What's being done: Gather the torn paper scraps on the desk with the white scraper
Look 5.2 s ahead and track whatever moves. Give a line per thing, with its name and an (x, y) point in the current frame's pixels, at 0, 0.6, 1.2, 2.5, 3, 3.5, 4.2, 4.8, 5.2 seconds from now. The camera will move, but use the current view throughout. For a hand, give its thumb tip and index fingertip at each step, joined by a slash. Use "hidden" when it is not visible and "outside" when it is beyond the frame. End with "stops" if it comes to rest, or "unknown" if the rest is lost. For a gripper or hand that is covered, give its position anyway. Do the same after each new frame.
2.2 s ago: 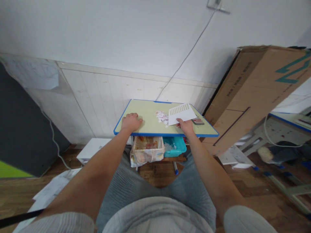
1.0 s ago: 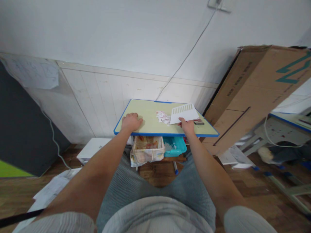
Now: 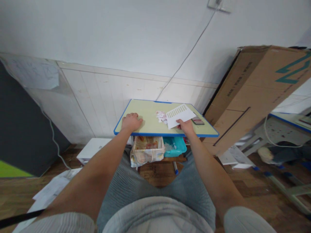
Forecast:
white slotted scraper: (180, 116) (182, 116) (180, 116) (178, 118) (177, 118) (188, 113) (182, 113) stops

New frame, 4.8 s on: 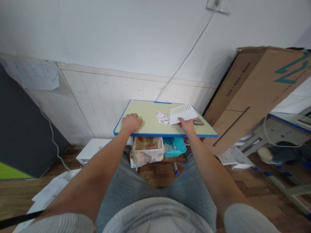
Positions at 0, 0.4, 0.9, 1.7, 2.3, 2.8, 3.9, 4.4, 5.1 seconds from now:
white slotted scraper: (183, 114) (182, 115) (183, 115) (180, 116) (180, 117) (179, 119) (179, 117) (178, 111) (179, 112)
right hand: (177, 117)/(179, 119) (177, 119)/(179, 121) (179, 119)/(180, 122) (177, 121)/(179, 122) (177, 121)/(179, 122) (177, 123)/(179, 122) (176, 122)/(179, 122) (172, 114)/(174, 116) (173, 116)/(175, 118)

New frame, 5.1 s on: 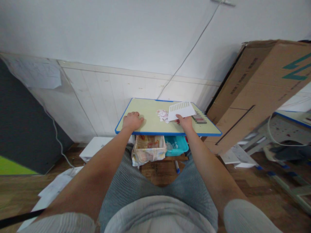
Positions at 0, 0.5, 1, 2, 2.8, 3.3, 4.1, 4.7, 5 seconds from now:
white slotted scraper: (181, 111) (181, 112) (178, 112) (179, 112) (180, 112) (182, 111) (183, 110) (174, 110) (173, 111)
right hand: (175, 114)/(177, 116) (175, 115)/(177, 118) (173, 116)/(176, 118) (173, 115)/(176, 118) (174, 115)/(176, 118) (175, 115)/(177, 118) (177, 114)/(178, 117) (170, 116)/(171, 117) (170, 118)/(170, 118)

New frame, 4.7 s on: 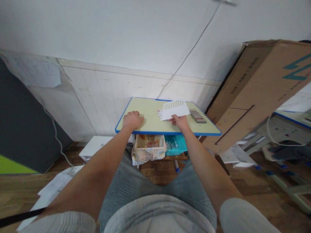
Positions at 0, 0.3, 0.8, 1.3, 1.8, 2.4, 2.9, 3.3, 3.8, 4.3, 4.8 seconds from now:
white slotted scraper: (175, 110) (174, 111) (177, 110) (175, 111) (176, 112) (177, 111) (176, 111) (179, 111) (181, 112) (181, 115) (179, 116)
right hand: (170, 116)/(171, 117) (171, 117)/(171, 118) (173, 116)/(173, 117) (172, 117)/(173, 119) (173, 117)/(174, 119) (173, 116)/(173, 118) (174, 117)/(174, 119) (175, 116)/(175, 119) (178, 117)/(177, 120) (180, 119)/(181, 121) (180, 120)/(181, 121)

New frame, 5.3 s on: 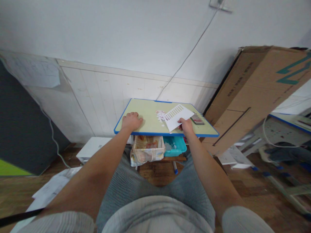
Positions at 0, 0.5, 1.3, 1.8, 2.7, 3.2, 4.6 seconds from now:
right hand: (178, 121)/(179, 122) (178, 121)/(180, 122) (172, 120)/(174, 120) (177, 120)/(177, 121) (178, 121)/(179, 122) (178, 121)/(179, 122) (175, 118)/(178, 120)

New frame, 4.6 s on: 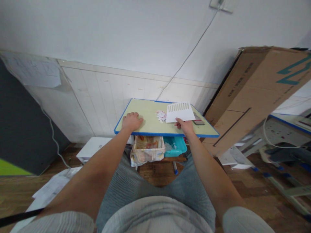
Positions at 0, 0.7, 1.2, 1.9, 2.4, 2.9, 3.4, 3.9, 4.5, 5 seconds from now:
white slotted scraper: (180, 113) (175, 113) (175, 112) (178, 115) (178, 115) (178, 117) (177, 118) (178, 118) (176, 119) (176, 120)

